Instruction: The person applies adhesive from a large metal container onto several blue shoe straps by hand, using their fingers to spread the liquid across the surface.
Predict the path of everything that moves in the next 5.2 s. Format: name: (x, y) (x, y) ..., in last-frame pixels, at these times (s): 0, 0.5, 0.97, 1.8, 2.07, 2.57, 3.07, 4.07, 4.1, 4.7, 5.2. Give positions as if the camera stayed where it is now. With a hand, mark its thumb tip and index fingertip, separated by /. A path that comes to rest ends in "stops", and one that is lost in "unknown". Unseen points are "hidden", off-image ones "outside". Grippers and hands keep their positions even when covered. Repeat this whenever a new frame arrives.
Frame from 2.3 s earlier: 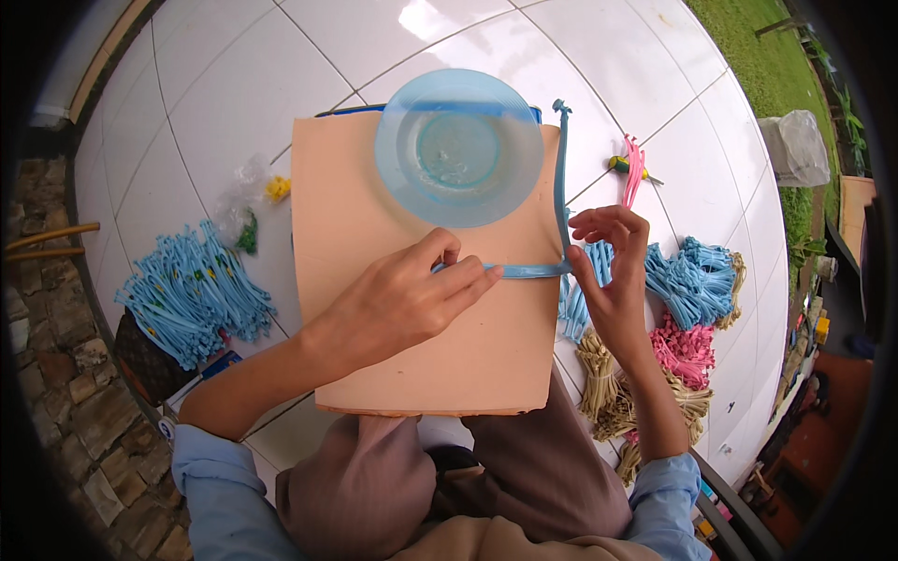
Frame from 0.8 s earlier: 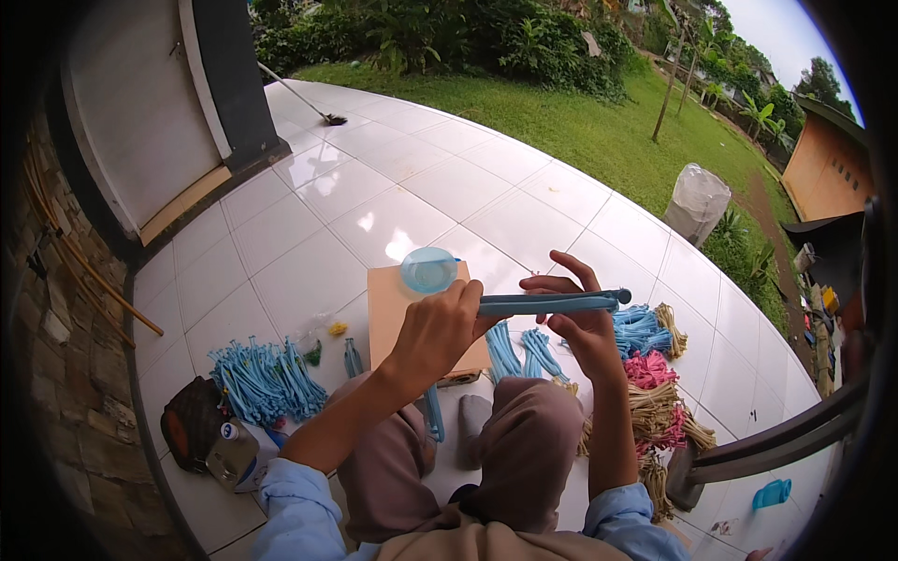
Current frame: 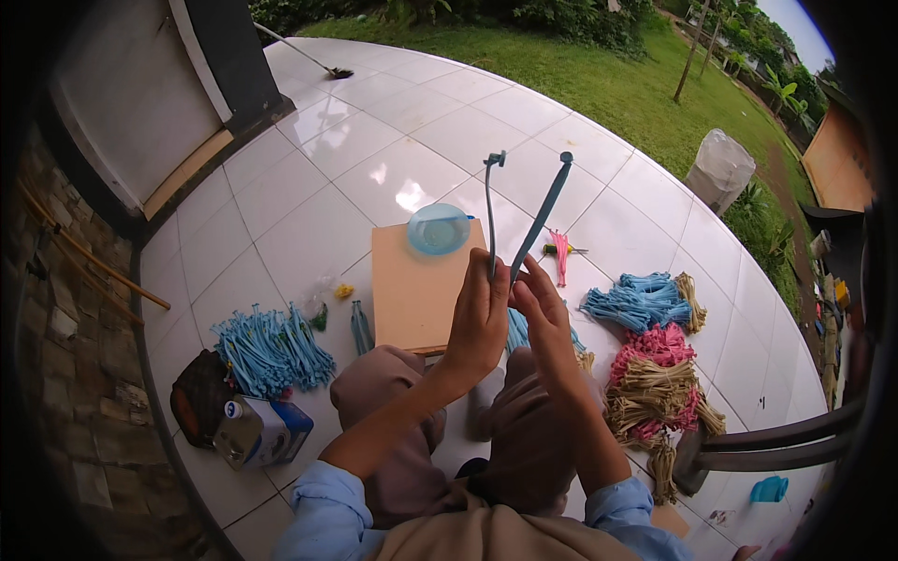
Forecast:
blue shoe strap: (508, 278) (557, 266) (525, 258) (492, 265) (491, 267) (493, 267) (493, 269) (486, 271) stops
left hand: (500, 264)/(502, 273) (361, 251)/(368, 221) (482, 277)/(489, 265) (445, 292)/(455, 274) stops
right hand: (517, 285)/(519, 254) (546, 240)/(561, 207) (517, 274)/(508, 244) (505, 285)/(487, 241) (502, 285)/(492, 241) (500, 289)/(495, 246) (494, 298)/(497, 253) (498, 299)/(477, 271) (498, 299)/(476, 273) (499, 297)/(475, 262) (465, 277)/(447, 242)

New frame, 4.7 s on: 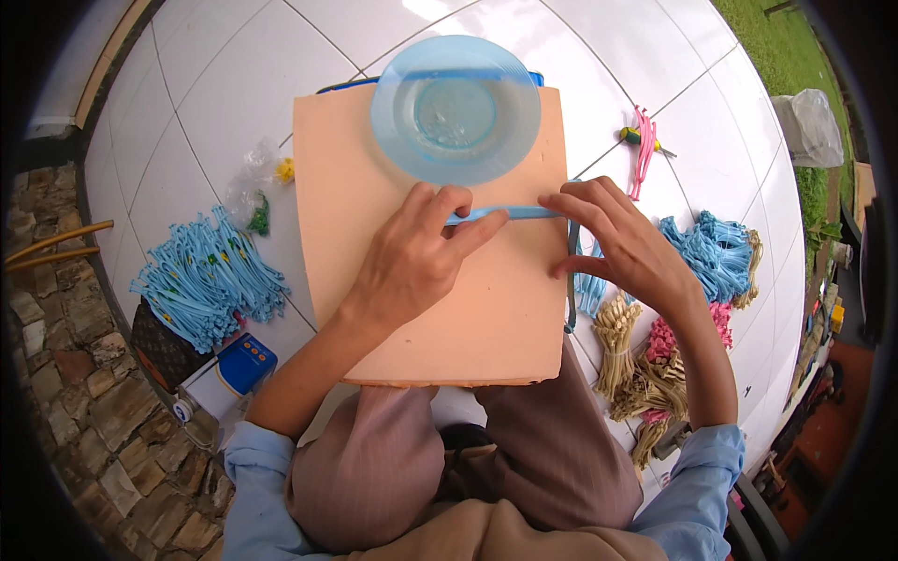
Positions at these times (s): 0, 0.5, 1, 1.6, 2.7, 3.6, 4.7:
blue shoe strap: (553, 213) (545, 211) (546, 213) (556, 211) (685, 365) (124, 303) (316, 217)
left hand: (457, 235)/(498, 214) (456, 239)/(498, 217) (465, 241)/(505, 219) (450, 235)/(500, 217) (492, 310)/(500, 302) (131, 305)/(132, 298) (306, 199)/(295, 206)
right hand: (564, 268)/(538, 197) (512, 233)/(483, 143) (505, 201)/(491, 125) (536, 264)/(536, 210) (687, 362)/(757, 402) (244, 317)/(260, 263) (319, 267)/(319, 237)

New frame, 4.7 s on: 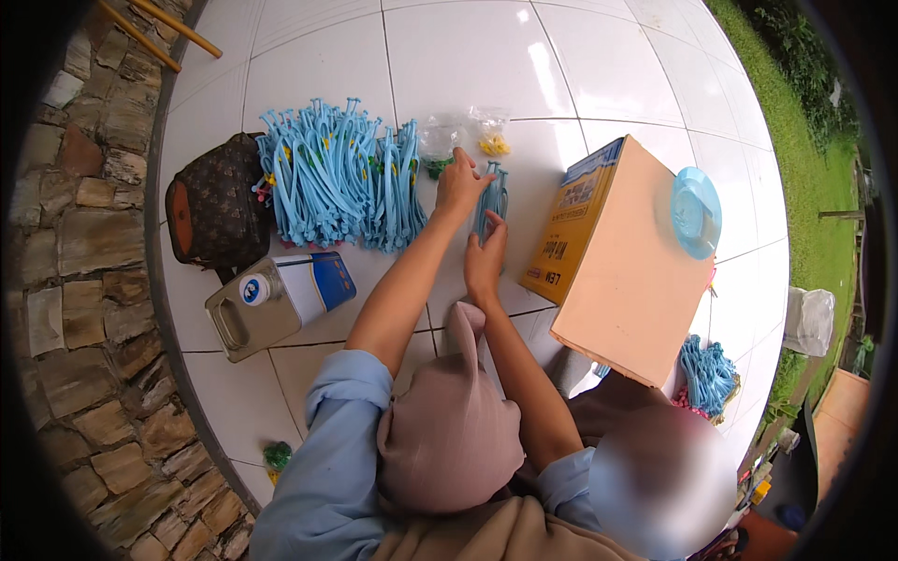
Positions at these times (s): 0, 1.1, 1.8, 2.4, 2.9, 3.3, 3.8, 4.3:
bunch of blue shoe straps: (668, 343) (668, 343) (660, 330) (719, 337) (735, 359) (750, 372) (747, 350) (718, 324)
blue shoe strap: hidden hidden hidden hidden hidden hidden (719, 406) (724, 370)
left hand: (493, 174)/(477, 172) (668, 348)/(662, 341) (650, 344)/(653, 329) (717, 343)/(709, 353) (762, 365)/(755, 362) (775, 414)/(764, 399) (765, 382)/(752, 369) (735, 353)/(730, 340)
right hand: (476, 234)/(491, 210) (654, 355)/(657, 346) (656, 349)/(675, 342) (724, 374)/(731, 366) (747, 392)/(781, 383) (766, 367)/(800, 358) (772, 353)/(777, 352) (751, 333)/(759, 338)

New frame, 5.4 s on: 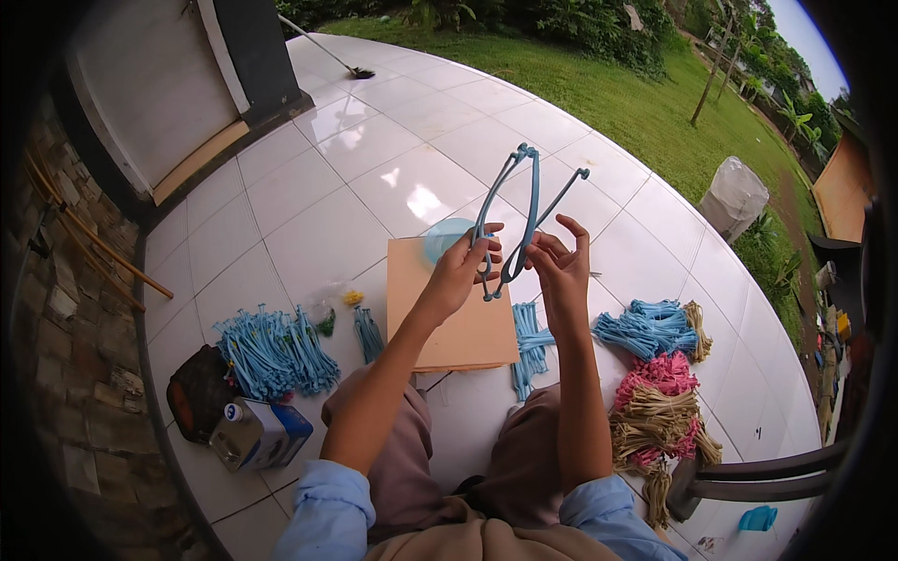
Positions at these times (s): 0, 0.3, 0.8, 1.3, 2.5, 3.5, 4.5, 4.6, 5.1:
blue shoe strap: (516, 252) (471, 249) (468, 286) (464, 298) (554, 308) (559, 299) (558, 286) (542, 290) (521, 292)
left hand: (488, 237)/(499, 229) (462, 253)/(474, 255) (479, 257)/(476, 273) (468, 244)/(466, 286) (567, 316)/(558, 309) (514, 270)/(515, 251) (477, 288)/(473, 267) (497, 294)/(498, 278) (467, 315)/(477, 303)
right hand: (529, 246)/(556, 218) (479, 246)/(534, 205) (473, 257)/(504, 205) (486, 249)/(490, 228) (597, 270)/(616, 224) (608, 240)/(580, 239) (543, 283)/(535, 274) (535, 296)/(526, 284) (526, 307)/(511, 274)

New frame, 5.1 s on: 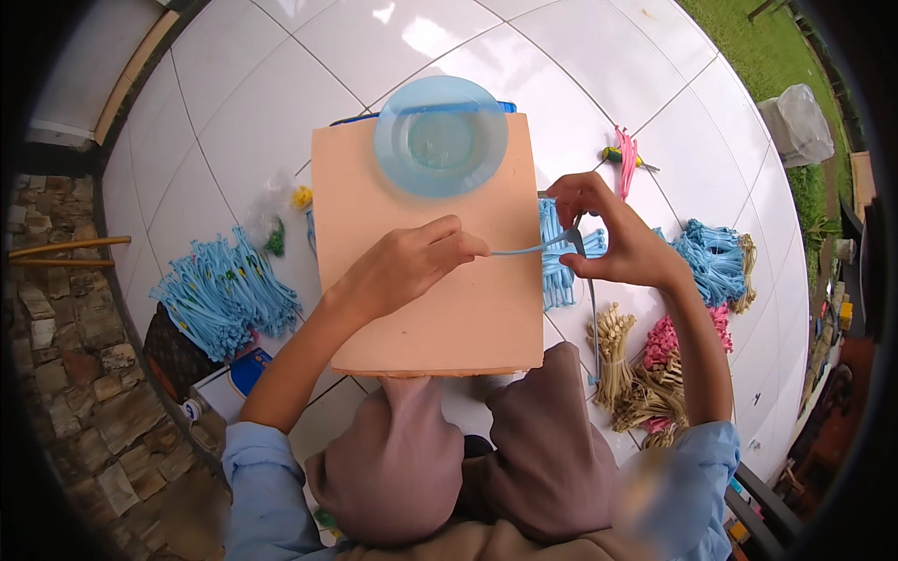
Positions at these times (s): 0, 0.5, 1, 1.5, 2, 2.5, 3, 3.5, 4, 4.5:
blue shoe strap: (564, 238) (545, 216) (543, 219) (541, 219) (539, 220) (533, 218) (530, 220) (538, 219) (549, 221) (755, 410)
left hand: (462, 271)/(481, 256) (450, 245)/(480, 224) (450, 250)/(484, 222) (447, 252)/(483, 221) (447, 252)/(481, 222) (446, 252)/(479, 222) (449, 248)/(483, 220) (450, 248)/(482, 221) (452, 241)/(482, 217) (462, 362)/(523, 269)
right hand: (568, 263)/(549, 199) (547, 234)/(549, 196) (545, 239)/(556, 204) (531, 259)/(564, 219) (528, 268)/(556, 220) (534, 263)/(521, 221) (533, 257)/(506, 222) (532, 252)/(536, 195) (545, 231)/(566, 179) (775, 398)/(838, 314)

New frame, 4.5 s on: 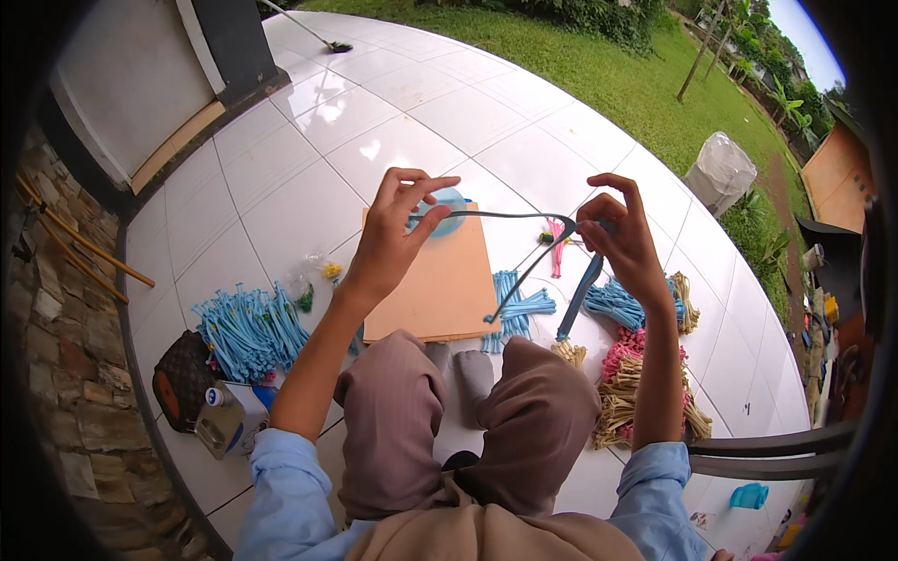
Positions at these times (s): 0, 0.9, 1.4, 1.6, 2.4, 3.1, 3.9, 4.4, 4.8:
blue shoe strap: (564, 224) (589, 278) (553, 295) (538, 287) (541, 260) (495, 264) stops
left hand: (448, 212)/(457, 184) (587, 295)/(573, 276) (542, 305)/(526, 303) (537, 284)/(528, 287) (464, 252)/(457, 250) (429, 276)/(434, 270) (423, 278)/(436, 269) (427, 283)/(445, 271) (432, 286)/(456, 270)
right hand: (580, 223)/(589, 182) (647, 282)/(646, 215) (639, 273)/(624, 227) (556, 278)/(540, 252) (548, 247)/(557, 202) (501, 267)/(517, 219) (496, 264)/(515, 215) (493, 266)/(509, 217) (496, 269)/(498, 217)

